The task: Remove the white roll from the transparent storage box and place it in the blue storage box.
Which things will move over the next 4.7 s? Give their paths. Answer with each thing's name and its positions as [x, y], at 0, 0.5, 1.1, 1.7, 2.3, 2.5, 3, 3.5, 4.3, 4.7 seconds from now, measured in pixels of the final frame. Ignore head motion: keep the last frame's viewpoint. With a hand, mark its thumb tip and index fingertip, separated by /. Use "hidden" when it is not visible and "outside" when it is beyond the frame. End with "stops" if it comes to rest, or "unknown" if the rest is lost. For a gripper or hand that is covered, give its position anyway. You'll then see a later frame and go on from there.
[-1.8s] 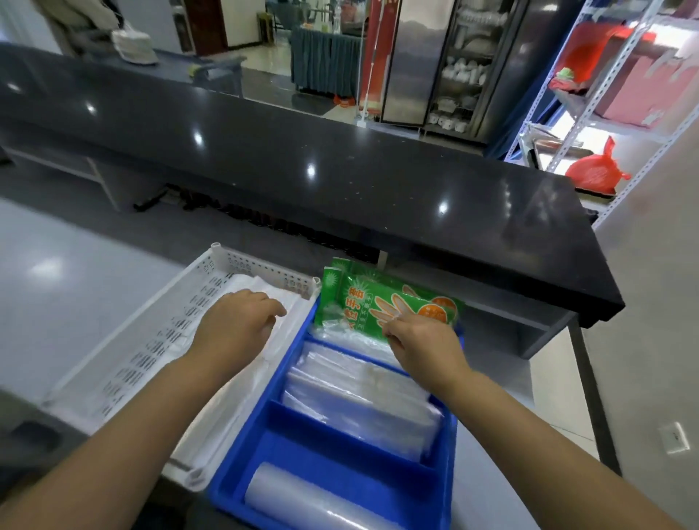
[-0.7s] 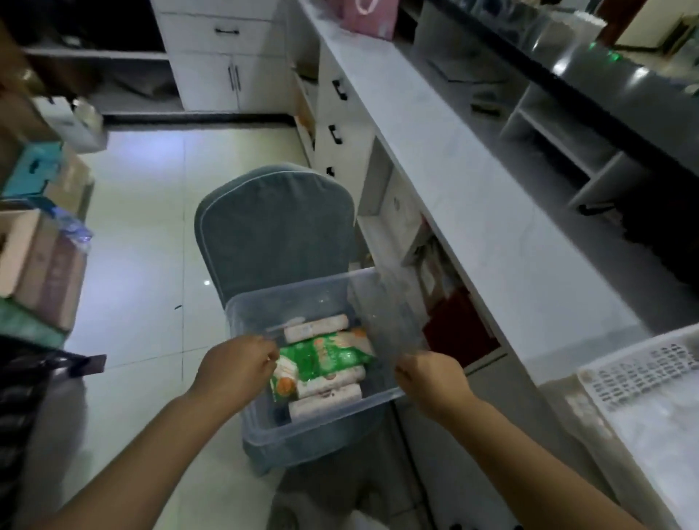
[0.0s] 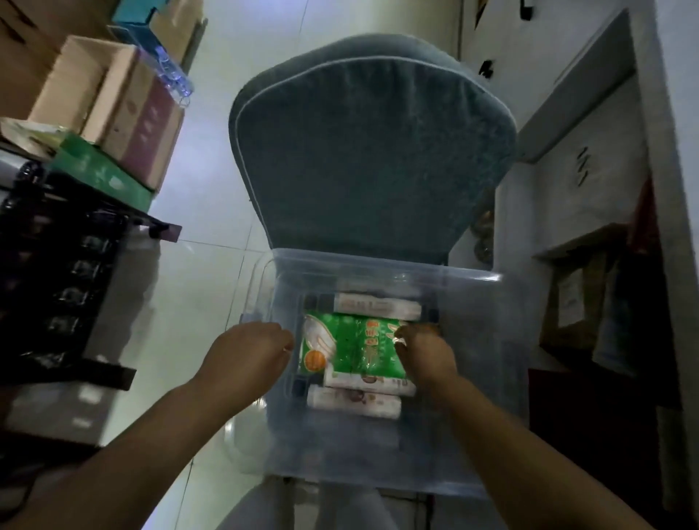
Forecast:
white roll with printed label: [377, 307] [369, 308] [348, 357] [319, 302] [316, 318] [316, 322] [526, 414] hidden hidden hidden
white roll with printed label: [369, 381] [369, 381] [369, 381] [369, 381] [361, 378] [378, 368] outside hidden outside outside
green disposable glove packs: [358, 345] [358, 345] [382, 336] [368, 340] [383, 341] stops
left hand: [282, 346]/[288, 350] [312, 346]/[316, 347] [309, 382]/[326, 341] [274, 323]/[276, 288] [269, 356]/[272, 314] [261, 369]/[263, 323] [474, 510]/[460, 409] unknown
right hand: [398, 341]/[397, 338] [394, 317]/[392, 301] [364, 369]/[368, 346] [409, 340]/[407, 331] [368, 392]/[378, 368] [385, 395]/[404, 372] outside unknown

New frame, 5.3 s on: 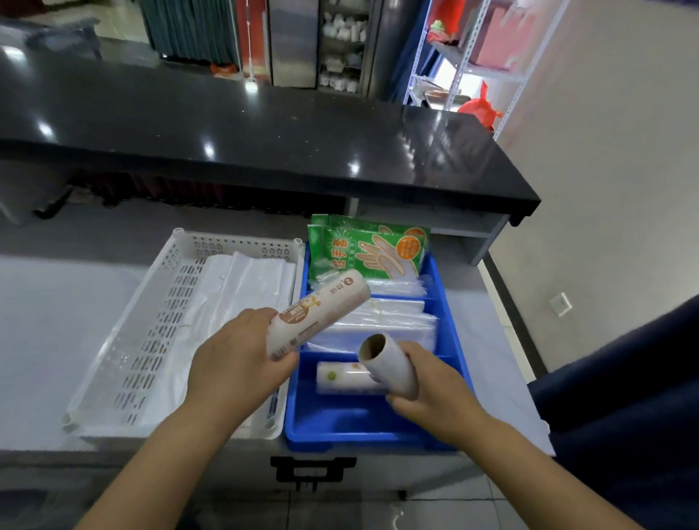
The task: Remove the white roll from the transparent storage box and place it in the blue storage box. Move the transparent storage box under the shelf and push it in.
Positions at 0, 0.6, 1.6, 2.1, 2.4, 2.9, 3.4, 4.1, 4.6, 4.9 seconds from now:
white roll with printed label: [317, 313] [394, 402] [365, 417] [365, 417] [365, 417] [365, 417] [365, 417] [365, 417] hidden hidden
plain plastic film roll: [390, 366] [503, 343] [380, 387] stops
left hand: [296, 353]/[282, 319] [369, 418]/[371, 371] [275, 328]/[282, 330] [307, 303]/[314, 291] [307, 293]/[320, 281] [317, 284]/[327, 271] [325, 290]/[330, 286] [280, 285]/[280, 286] outside unknown
right hand: [382, 398]/[385, 352] [477, 335]/[506, 312] [355, 410]/[348, 358] [356, 361]/[357, 335] [379, 317]/[371, 310] [382, 284]/[375, 282] [391, 281]/[384, 277] [361, 279]/[363, 281] [64, 513]/[90, 503] outside

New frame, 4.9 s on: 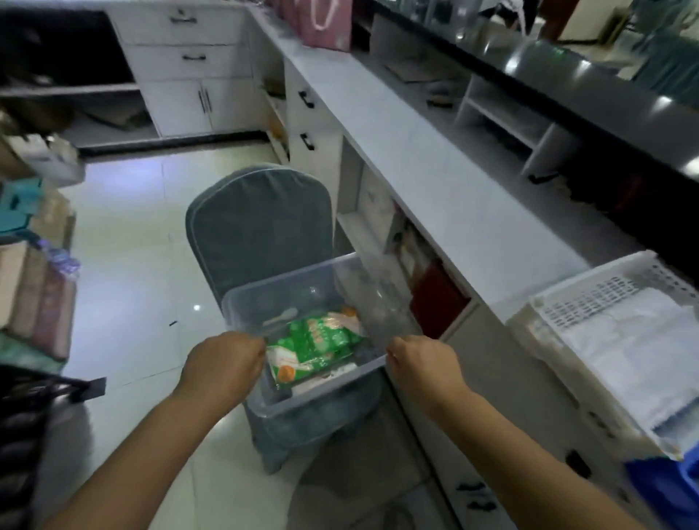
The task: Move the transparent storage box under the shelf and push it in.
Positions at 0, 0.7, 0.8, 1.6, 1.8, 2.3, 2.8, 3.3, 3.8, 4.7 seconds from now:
transparent storage box: [317, 333] [317, 333] [317, 333] [306, 351] [305, 353] [317, 416] outside outside outside outside
left hand: [262, 352]/[262, 355] [240, 280]/[242, 280] [250, 268]/[252, 271] [293, 267]/[295, 266] [296, 269]/[296, 268] [318, 315]/[320, 310] outside/[382, 524] outside outside outside
right hand: [396, 356]/[400, 362] [364, 356]/[366, 330] [363, 350]/[362, 323] [346, 361]/[346, 374] [339, 366]/[337, 370] [340, 465]/[332, 472] outside unknown

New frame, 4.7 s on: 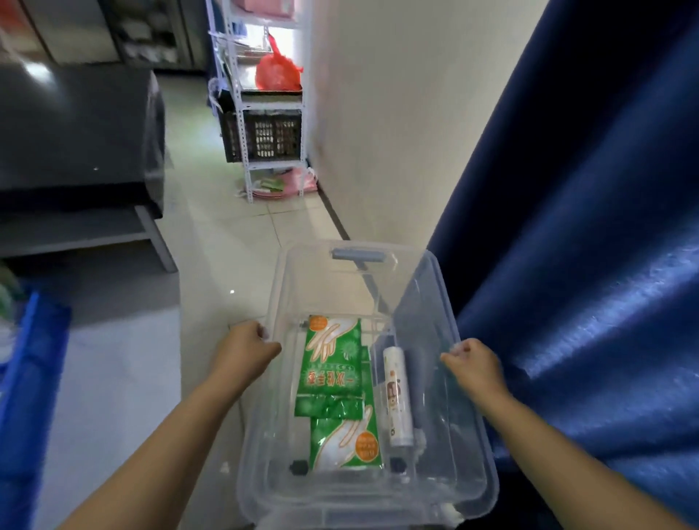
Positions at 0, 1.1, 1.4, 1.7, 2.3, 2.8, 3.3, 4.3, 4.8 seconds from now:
transparent storage box: [366, 388] [304, 188] [283, 160] [254, 135] [204, 92] [147, 73] [116, 52] [144, 73] [172, 115]
left hand: [273, 344]/[268, 346] [247, 181]/[242, 182] [231, 155]/[226, 155] [202, 128]/[198, 131] [156, 87]/[153, 88] [100, 65]/[95, 65] [72, 38]/[67, 38] [118, 67]/[115, 67] [149, 113]/[146, 114]
right hand: [443, 358]/[454, 361] [338, 164]/[343, 159] [309, 135]/[311, 134] [278, 112]/[281, 111] [223, 75]/[225, 71] [166, 56]/[168, 55] [145, 43]/[150, 45] [168, 72]/[172, 73] [193, 114]/[196, 114]

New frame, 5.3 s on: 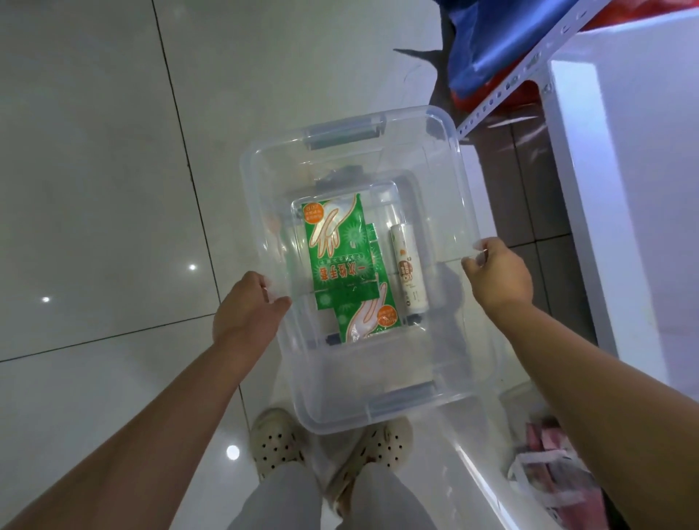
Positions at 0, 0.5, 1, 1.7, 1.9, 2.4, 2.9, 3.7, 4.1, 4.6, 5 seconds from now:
transparent storage box: [369, 268] [385, 275] stops
transparent box lid: hidden outside outside outside [527, 253] [400, 243] [390, 252] [394, 264] [394, 266] [396, 280] [402, 281]
left hand: [287, 296]/[270, 284] [467, 260]/[474, 236] outside [464, 127]/[556, 79] [368, 272]/[507, 228] [236, 308]/[272, 318] [260, 316]/[279, 316] [297, 319]/[330, 305] [320, 318]/[363, 305] [325, 251]/[360, 229] [341, 168]/[322, 153]
right hand: [467, 257]/[477, 245] outside outside outside [422, 505]/[470, 513] [328, 438]/[357, 432] [374, 418]/[394, 433] [411, 408]/[405, 433] [433, 406]/[427, 417] [436, 416]/[455, 426] [418, 363]/[445, 356]

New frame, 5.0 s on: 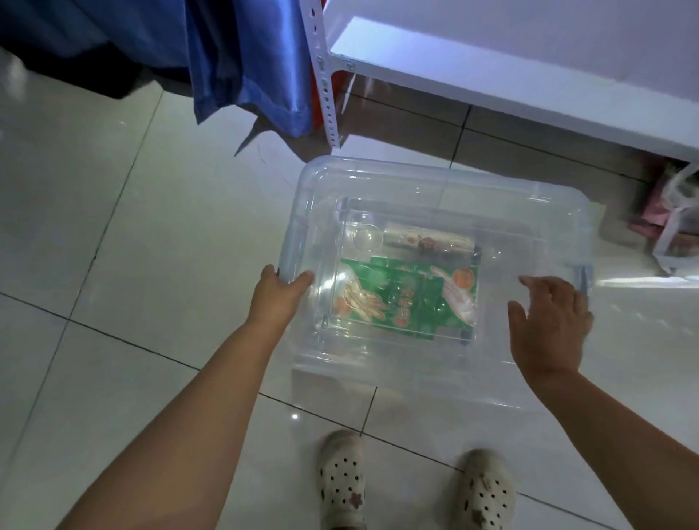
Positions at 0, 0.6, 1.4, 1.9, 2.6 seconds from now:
transparent storage box: [431, 282] [433, 284] outside outside outside
transparent box lid: [435, 275] [430, 278] [607, 216] outside outside
left hand: [310, 270]/[287, 276] [299, 274]/[283, 267] [265, 127]/[235, 139] outside [489, 12]/[445, 32]
right hand: [517, 307]/[526, 281] [565, 302]/[572, 308] outside outside outside/[695, 37]

